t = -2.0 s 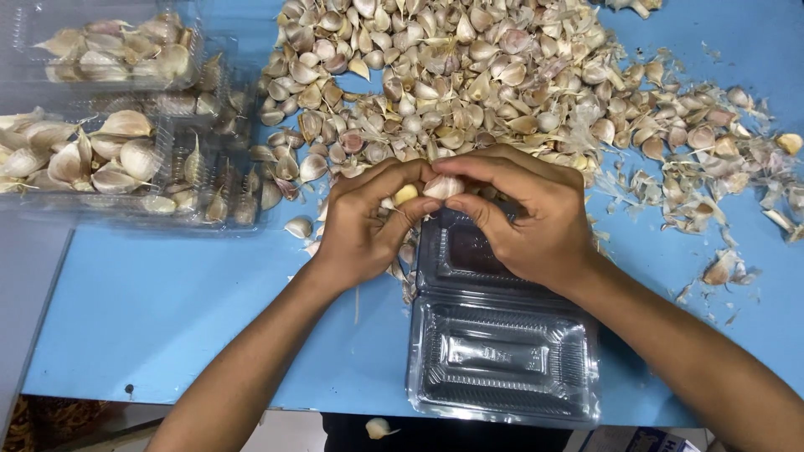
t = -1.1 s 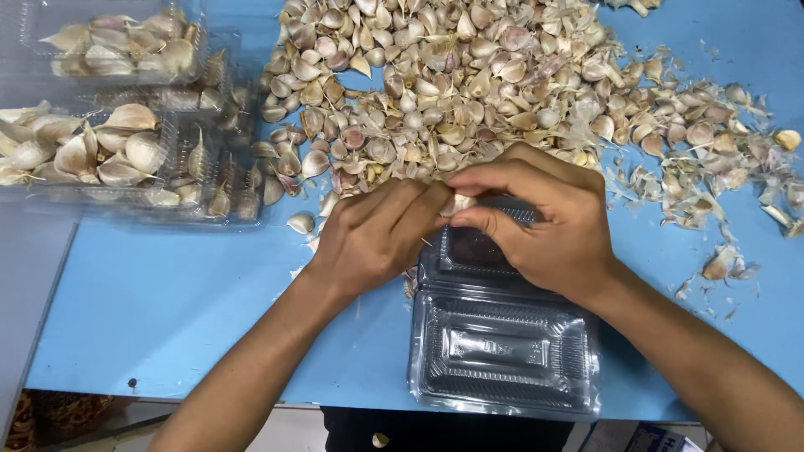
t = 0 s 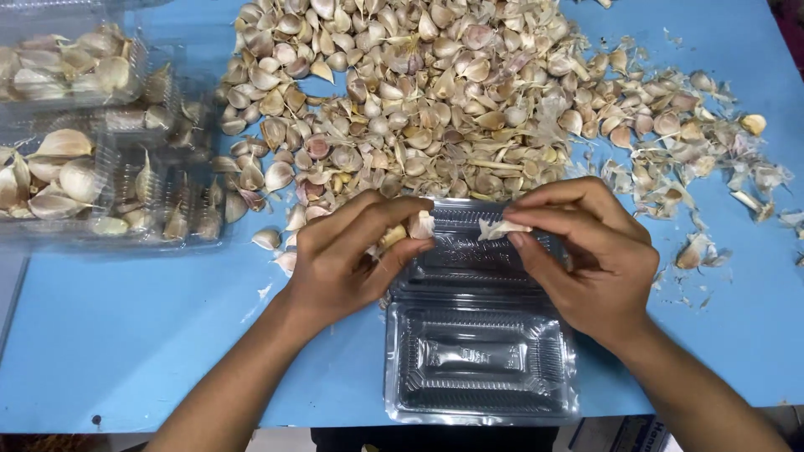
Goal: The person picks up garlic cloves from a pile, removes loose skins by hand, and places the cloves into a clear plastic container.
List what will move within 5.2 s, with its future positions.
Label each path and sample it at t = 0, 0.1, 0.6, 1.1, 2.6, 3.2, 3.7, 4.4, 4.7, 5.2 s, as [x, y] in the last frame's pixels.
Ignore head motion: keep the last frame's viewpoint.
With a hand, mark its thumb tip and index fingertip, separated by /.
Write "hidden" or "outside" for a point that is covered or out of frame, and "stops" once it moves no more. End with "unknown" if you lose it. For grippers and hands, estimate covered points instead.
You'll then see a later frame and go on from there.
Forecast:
small pinkish garlic clove: hidden hidden [494, 265] [491, 275] [495, 267] [525, 229] [520, 233] [538, 227] [539, 219] [528, 246]
whitish garlic clove: [421, 225] [413, 206] [462, 249] [463, 263] [437, 262] [350, 176] [347, 179] [329, 149] [353, 167] [402, 208]
plump garlic clove with yellow end: [393, 235] [386, 219] [430, 260] [429, 269] [401, 268] [330, 190] [329, 195] [303, 173] [322, 191] [366, 227]
left hand: [429, 239]/[420, 202] [424, 228]/[419, 189] [462, 270]/[458, 238] [467, 291]/[467, 250] [453, 276]/[447, 264] [355, 191]/[344, 179] [349, 194]/[339, 182] [350, 160]/[352, 144] [378, 174]/[383, 159] [421, 230]/[426, 201]
right hand: [511, 229]/[514, 207] [512, 230]/[513, 214] [489, 263]/[492, 250] [482, 281]/[490, 264] [510, 279]/[510, 264] [541, 241]/[540, 222] [535, 242]/[528, 223] [547, 239]/[545, 219] [548, 237]/[548, 207] [542, 245]/[542, 234]

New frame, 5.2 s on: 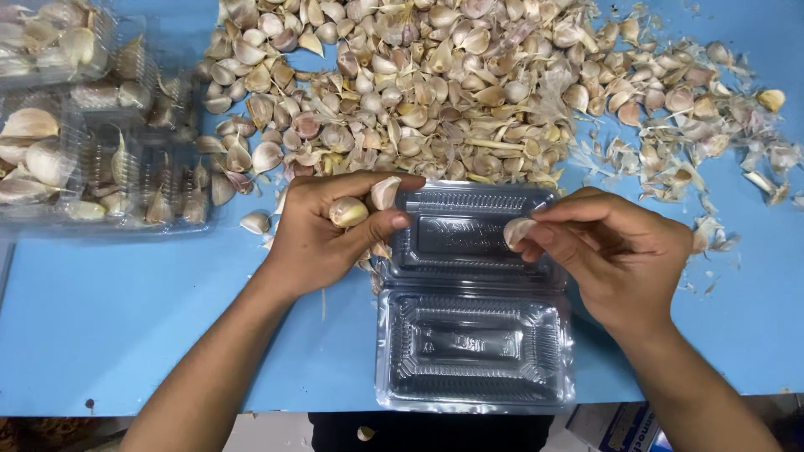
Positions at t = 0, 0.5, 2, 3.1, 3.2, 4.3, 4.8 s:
small pinkish garlic clove: [519, 231] [448, 311] [433, 342] stops
whitish garlic clove: [386, 192] [389, 195] [468, 238] [449, 241] [447, 243] [451, 249] [447, 252]
plump garlic clove with yellow end: [348, 212] [355, 213] [398, 280] [409, 286] [405, 284] [418, 305] [426, 311]
left hand: [406, 215]/[412, 184] [410, 211]/[420, 182] [441, 257]/[435, 243] [434, 237]/[425, 232] [429, 235]/[423, 231] [423, 264]/[434, 248] [430, 263]/[419, 273]
right hand: [534, 229]/[534, 217] [469, 318]/[462, 308] [467, 250]/[491, 223] [481, 250]/[492, 242] [492, 244]/[501, 241] [462, 252]/[460, 231] [468, 254]/[461, 240]

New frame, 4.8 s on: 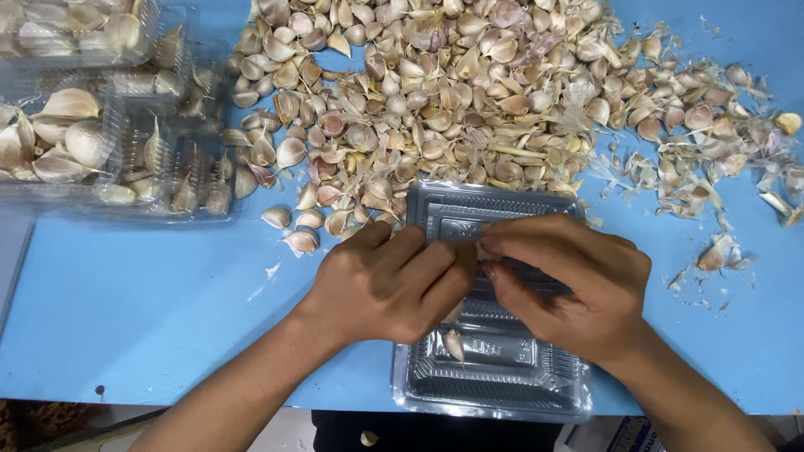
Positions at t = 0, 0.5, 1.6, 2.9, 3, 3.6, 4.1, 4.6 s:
whitish garlic clove: [485, 251] [493, 250] [461, 343] stops
plump garlic clove with yellow end: [451, 311] [451, 312] [415, 297] [425, 288] [427, 289] [430, 291] [416, 267] [420, 268]
brownish garlic clove: hidden hidden hidden [476, 254] [477, 255] [486, 262] [477, 235] [487, 244]
left hand: [458, 264]/[444, 274] [463, 262]/[463, 251] [463, 301]/[478, 281] [456, 251]/[476, 222] [450, 245]/[476, 225] [458, 258]/[480, 233] [463, 255]/[460, 234] [472, 268]/[474, 239]
right hand: [495, 257]/[488, 243] [521, 228]/[522, 228] [602, 157]/[605, 138] [496, 267]/[506, 252] [503, 262]/[506, 250] [562, 213]/[565, 209] [612, 153]/[607, 133] [510, 255]/[508, 232]

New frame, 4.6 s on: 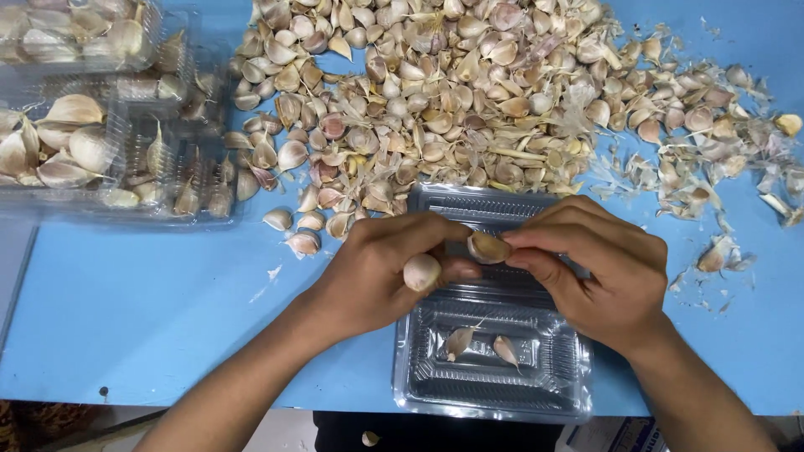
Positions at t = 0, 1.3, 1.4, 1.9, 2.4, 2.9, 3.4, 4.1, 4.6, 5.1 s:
plump garlic clove with yellow end: [421, 271] [470, 258] [481, 249] [466, 305] [437, 324] stops
brownish garlic clove: [487, 247] [441, 346] stops
cream and tan garlic clove: hidden hidden hidden [387, 215] [402, 213] [463, 262] [492, 242] [490, 245] [491, 252] [492, 255]
left hand: [473, 271]/[474, 242] [451, 246]/[459, 203] [452, 243]/[455, 209] [396, 158]/[411, 183] [396, 204]/[415, 185] [469, 245]/[451, 248] [475, 258]/[482, 227] [466, 256]/[473, 241] [467, 260]/[471, 252] [470, 255]/[465, 263]
right hand: [510, 257]/[509, 235] [485, 267]/[479, 228] [497, 259]/[492, 221] [472, 306]/[461, 275] [443, 329]/[447, 319] [464, 273]/[476, 250] [504, 250]/[506, 233] [502, 253]/[513, 230] [505, 259]/[521, 243] [509, 270]/[521, 263]

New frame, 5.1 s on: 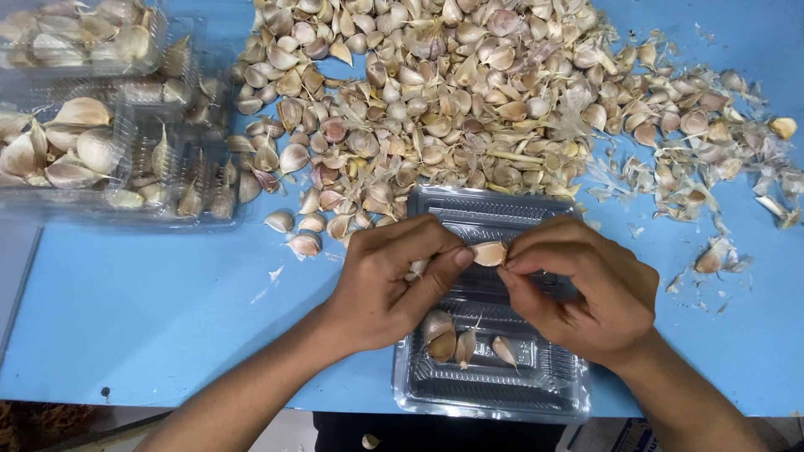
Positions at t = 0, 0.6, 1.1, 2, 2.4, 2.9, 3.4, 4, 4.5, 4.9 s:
cream and tan garlic clove: [489, 254] [491, 254] [493, 258] [445, 342] stops
pale rounded garlic clove: hidden hidden hidden hidden [440, 273] [459, 271] [479, 253] [462, 316] [470, 325] [470, 325]
pale pointed garlic clove: hidden hidden hidden hidden hidden hidden hidden [399, 219] [450, 253] [473, 257]
left hand: [467, 253]/[463, 262] [469, 252]/[460, 270] [471, 257]/[452, 282] [433, 335]/[440, 333] [428, 311]/[482, 264] [467, 292]/[499, 227] [464, 269]/[475, 244] [411, 228]/[432, 209] [473, 275]/[482, 203] [477, 282]/[488, 223]
right hand: [506, 269]/[517, 262] [485, 296]/[493, 290] [486, 311]/[488, 313] [633, 146]/[634, 121] [533, 227]/[527, 207] [479, 283]/[480, 269] [505, 260]/[510, 253] [471, 326]/[483, 327] [490, 278]/[498, 257] [497, 261]/[496, 253]

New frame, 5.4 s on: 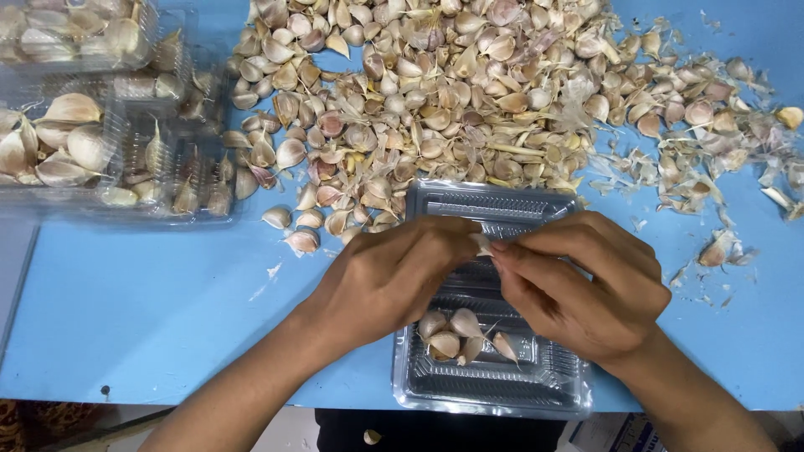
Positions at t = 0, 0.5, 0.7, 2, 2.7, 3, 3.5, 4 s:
pale pointed garlic clove: [482, 244] [485, 243] [482, 251] [484, 257] [431, 359] stops
left hand: [453, 250]/[473, 247] [469, 259]/[471, 227] [478, 271]/[479, 227] [481, 263]/[474, 232] [448, 380]/[475, 349] [443, 265]/[488, 197] [458, 278]/[483, 190] [473, 264]/[480, 246]
right hand: [493, 251]/[500, 250] [507, 249]/[511, 243] [506, 254]/[514, 245] [577, 190]/[581, 195] [653, 133]/[643, 131] [552, 234]/[545, 222] [464, 281]/[468, 261] [482, 265]/[501, 249]

